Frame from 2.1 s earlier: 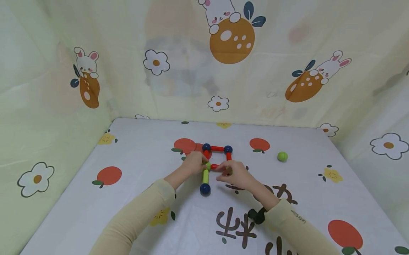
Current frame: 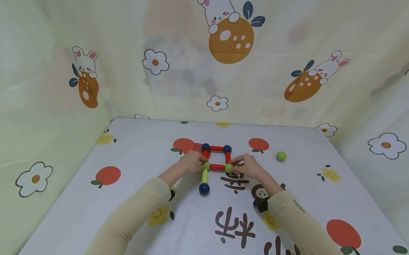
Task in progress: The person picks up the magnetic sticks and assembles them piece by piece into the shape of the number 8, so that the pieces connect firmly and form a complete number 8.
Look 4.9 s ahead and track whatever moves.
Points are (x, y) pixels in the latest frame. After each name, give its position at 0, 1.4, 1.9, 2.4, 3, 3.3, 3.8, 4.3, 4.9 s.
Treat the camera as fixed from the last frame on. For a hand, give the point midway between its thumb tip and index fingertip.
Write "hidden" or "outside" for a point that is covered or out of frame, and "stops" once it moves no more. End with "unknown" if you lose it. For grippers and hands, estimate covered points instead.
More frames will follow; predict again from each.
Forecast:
light green magnetic stick: hidden (167, 189) (167, 189) (170, 187) (183, 178) (195, 175) (208, 180) (218, 186) (219, 189)
left hand: (213, 163) (174, 184) (174, 186) (177, 185) (189, 178) (200, 176) (214, 180) (223, 185) (224, 188)

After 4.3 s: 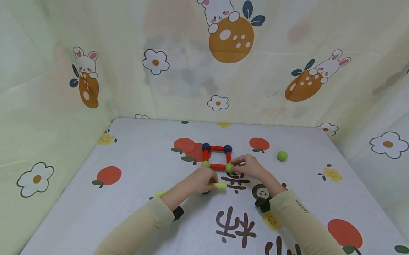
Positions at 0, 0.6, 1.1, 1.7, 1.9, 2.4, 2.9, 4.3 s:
left hand: (224, 185) (224, 188) (225, 187) (219, 187) (217, 187) stops
right hand: (236, 164) (236, 164) (236, 164) (236, 164) (236, 164) (238, 164) (252, 160) (284, 152)

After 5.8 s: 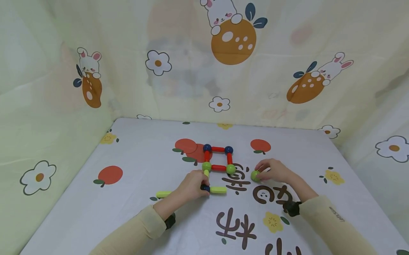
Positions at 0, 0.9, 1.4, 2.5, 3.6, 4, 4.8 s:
green magnetic ball: (256, 176) (232, 189) stops
left hand: (216, 189) (216, 189) (216, 189) (214, 187) (181, 190) (176, 194) (178, 190)
right hand: (260, 172) (239, 185) stops

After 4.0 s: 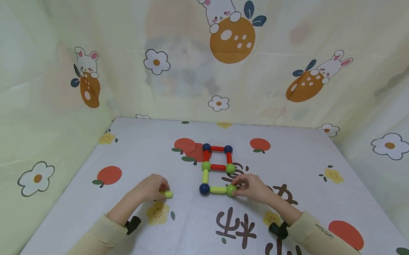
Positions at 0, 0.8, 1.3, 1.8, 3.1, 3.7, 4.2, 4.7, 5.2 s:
light green magnetic stick: (166, 194) (169, 192) (189, 177) (212, 173) (230, 178) stops
left hand: (175, 194) (177, 190) (197, 177) (218, 172) (233, 174) (234, 176) (234, 175) (234, 177) (217, 169)

